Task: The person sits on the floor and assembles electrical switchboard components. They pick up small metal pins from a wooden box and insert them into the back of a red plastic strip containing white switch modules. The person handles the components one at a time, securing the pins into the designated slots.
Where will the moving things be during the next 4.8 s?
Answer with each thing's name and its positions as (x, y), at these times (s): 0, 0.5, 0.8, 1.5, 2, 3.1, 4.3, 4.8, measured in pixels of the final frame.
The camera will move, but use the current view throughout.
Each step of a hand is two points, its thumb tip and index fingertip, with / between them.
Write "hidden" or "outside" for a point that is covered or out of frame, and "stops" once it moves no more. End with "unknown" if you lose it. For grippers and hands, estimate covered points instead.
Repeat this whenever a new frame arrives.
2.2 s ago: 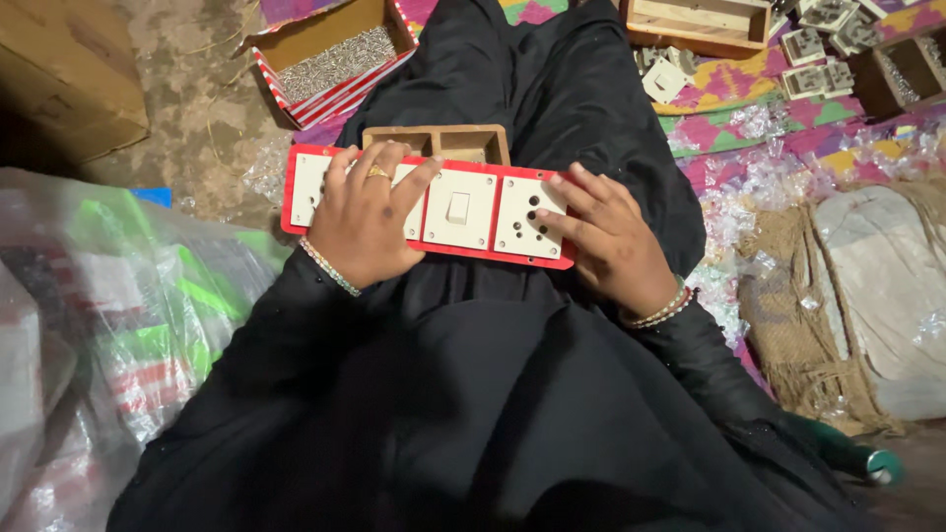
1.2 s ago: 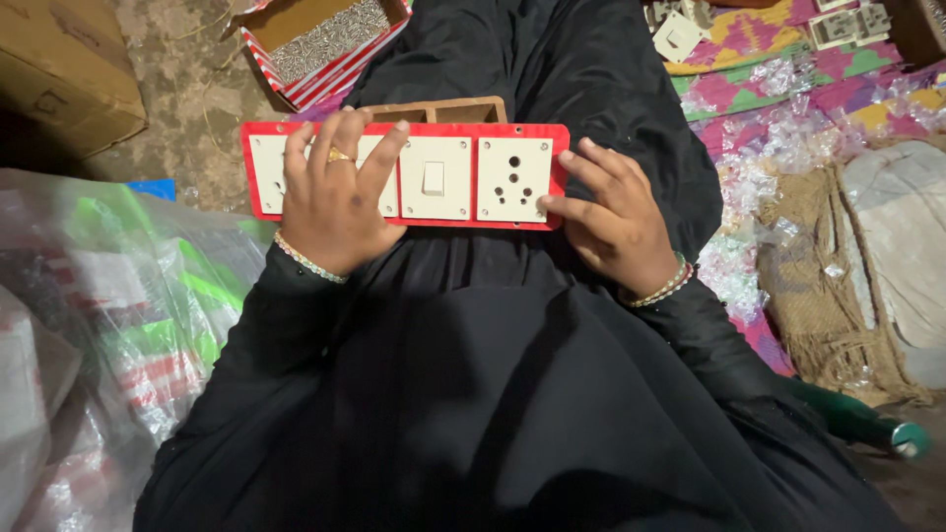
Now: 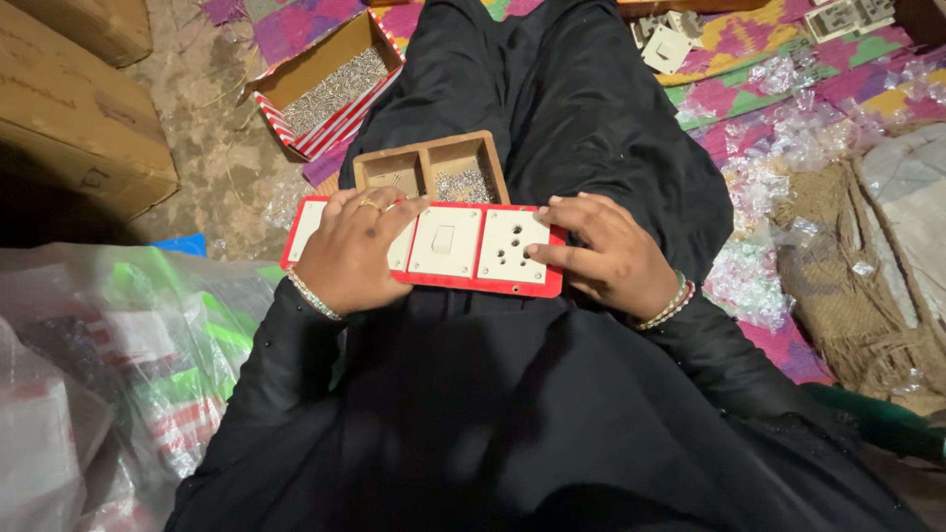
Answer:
red switchboard plate with white modules: (424, 245) (430, 242) (422, 234) (425, 247) (464, 225) (618, 208) (612, 181) (600, 163)
left hand: (419, 266)/(424, 197) (424, 263)/(429, 196) (425, 261)/(421, 192) (431, 267)/(439, 211) (434, 250)/(469, 196) (580, 205)/(581, 203) (461, 211)/(457, 183) (461, 222)/(455, 203)
right hand: (555, 268)/(532, 246) (559, 268)/(542, 245) (553, 266)/(542, 250) (565, 283)/(541, 276) (587, 294)/(574, 270) (723, 238)/(720, 218) (715, 216)/(712, 192) (693, 207)/(693, 188)

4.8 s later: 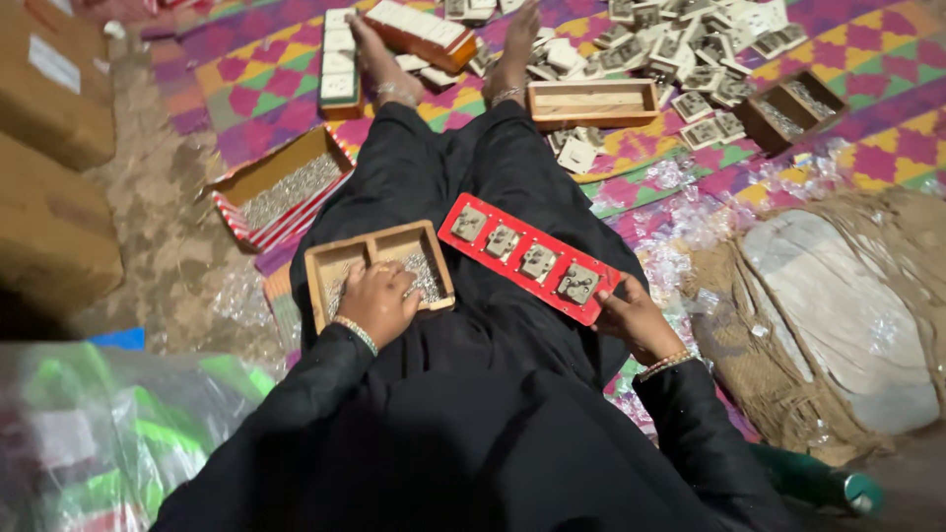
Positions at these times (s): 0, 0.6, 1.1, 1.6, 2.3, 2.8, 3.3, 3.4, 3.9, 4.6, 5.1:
red switchboard plate with white modules: (529, 259) (521, 249) (517, 246) (519, 245) (516, 246) (496, 238) (487, 237) (488, 238) (487, 239) (492, 253) (491, 256)
left hand: (416, 295)/(411, 278) (412, 288)/(406, 281) (409, 286)/(404, 279) (409, 286)/(405, 277) (408, 291)/(405, 281) (417, 298)/(406, 298) (424, 296)/(411, 297) (421, 290)/(410, 289) (402, 279)/(401, 282) (444, 267)/(438, 266) (497, 262)/(493, 258)
right hand: (601, 292)/(600, 280) (588, 287)/(589, 276) (583, 287)/(582, 278) (585, 282)/(587, 280) (580, 288)/(581, 275) (548, 275)/(553, 259) (529, 272)/(539, 259) (529, 273)/(539, 260) (527, 278)/(536, 264) (522, 292)/(532, 274) (520, 298)/(533, 281)

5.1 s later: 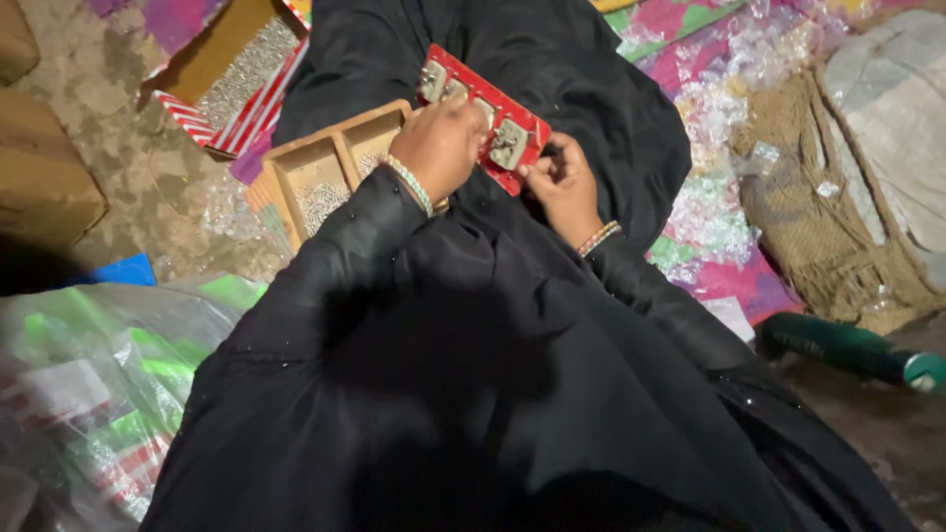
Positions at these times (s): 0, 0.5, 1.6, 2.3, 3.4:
left hand: (482, 133)/(475, 129) (524, 126)/(521, 125) (524, 137)/(518, 122) (520, 146)/(517, 143) (515, 155)/(529, 138)

